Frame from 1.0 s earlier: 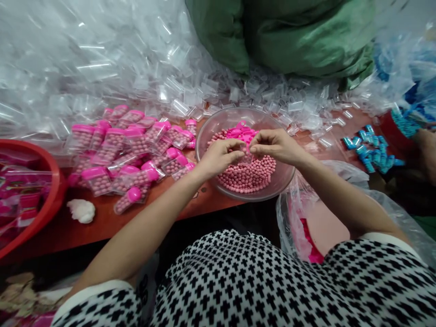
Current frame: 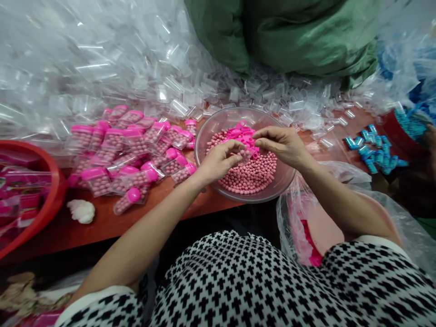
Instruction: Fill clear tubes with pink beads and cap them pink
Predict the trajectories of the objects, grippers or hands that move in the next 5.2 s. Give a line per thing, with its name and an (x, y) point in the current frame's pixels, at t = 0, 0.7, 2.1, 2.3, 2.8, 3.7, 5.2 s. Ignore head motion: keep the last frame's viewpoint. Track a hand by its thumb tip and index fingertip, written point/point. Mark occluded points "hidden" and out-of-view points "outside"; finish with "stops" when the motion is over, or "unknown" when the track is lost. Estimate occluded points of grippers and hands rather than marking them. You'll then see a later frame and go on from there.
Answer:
pink cap: hidden hidden hidden hidden (258, 151) (242, 149) hidden
left hand: (245, 159)/(246, 151) (242, 159)/(245, 150) (246, 151)/(243, 144) (245, 150)/(243, 142) (243, 150)/(241, 141) (241, 156)/(242, 160) unknown
right hand: (252, 142)/(249, 142) (261, 176)/(258, 179) (258, 148)/(256, 148) (259, 153)/(260, 150) (263, 159)/(261, 156) (245, 156)/(245, 156) (245, 150)/(245, 148)

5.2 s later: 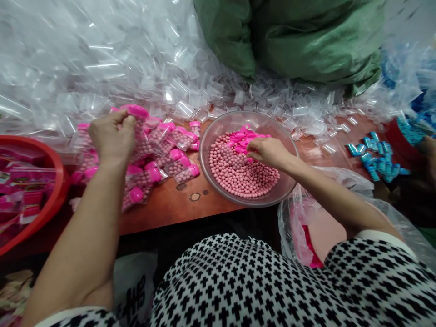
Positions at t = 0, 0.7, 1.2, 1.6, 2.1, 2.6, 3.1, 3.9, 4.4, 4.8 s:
clear tube of pink beads: (247, 155) (237, 156) (248, 156) (243, 149) (241, 146) (244, 150) (243, 152) (237, 151) (236, 148) (235, 146)
pink cap: hidden hidden hidden hidden (260, 147) (257, 147) (245, 144) (234, 140) (237, 136) (235, 133)
right hand: (249, 153)/(249, 151) (238, 164)/(238, 156) (251, 164)/(249, 154) (261, 160)/(265, 159) (257, 155)/(260, 154) (256, 144)/(256, 146) (251, 150)/(246, 148) (243, 155)/(229, 141) (231, 157)/(237, 128) (234, 153)/(236, 125)

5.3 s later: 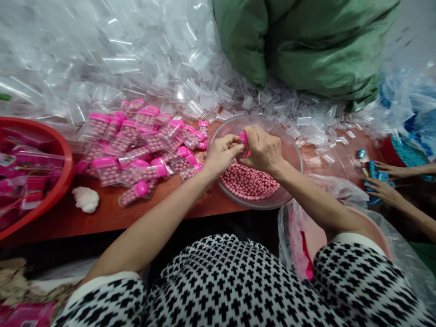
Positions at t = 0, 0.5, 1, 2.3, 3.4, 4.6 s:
clear tube of pink beads: (243, 149) (155, 125) (153, 140) stops
pink cap: (243, 138) (159, 110) (154, 130) stops
clear tube of pink beads: hidden (241, 155) (234, 153) (245, 145) (250, 153) (245, 151)
pink cap: hidden hidden hidden (253, 151) (255, 149) (246, 141)
left hand: (248, 148)/(245, 144) (159, 116)/(161, 112) (222, 139)/(225, 127) (253, 147)/(250, 141) (252, 156)/(255, 156) (248, 150)/(247, 147)
right hand: (241, 151)/(243, 133) (243, 154)/(244, 149) (236, 157)/(237, 155) (254, 158)/(253, 158) (254, 157)/(259, 158) (241, 159)/(245, 133)

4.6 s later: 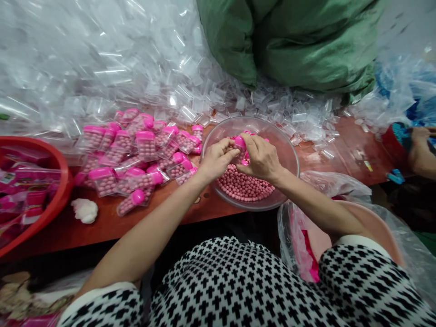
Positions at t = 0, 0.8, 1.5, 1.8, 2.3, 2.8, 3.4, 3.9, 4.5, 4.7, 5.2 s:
clear tube of pink beads: (239, 153) (139, 126) stops
pink cap: (240, 142) (146, 119) (149, 123) stops
empty clear tube: hidden hidden hidden (290, 130) (275, 147) (259, 147) (249, 143) (258, 150) (252, 156) (236, 160) (245, 156)
empty clear tube: hidden hidden hidden hidden (281, 151) (268, 154) (272, 138) (265, 148) (255, 159) (241, 161) (251, 158)
left hand: (241, 151)/(240, 148) (155, 123)/(145, 107) (234, 146)/(242, 137) (234, 147)/(240, 141) (268, 155)/(272, 138) (257, 154)/(255, 149) (250, 131)/(239, 141) (264, 150)/(255, 146) (266, 161)/(254, 144) (259, 163)/(240, 153) (263, 164)/(253, 153)
right hand: (236, 160)/(237, 135) (287, 129)/(284, 129) (279, 140)/(283, 127) (288, 136)/(291, 125) (275, 161)/(270, 134) (261, 164)/(257, 134) (275, 134)/(265, 134) (273, 144)/(268, 147) (259, 158)/(251, 137) (246, 172)/(239, 147) (272, 149)/(265, 147)

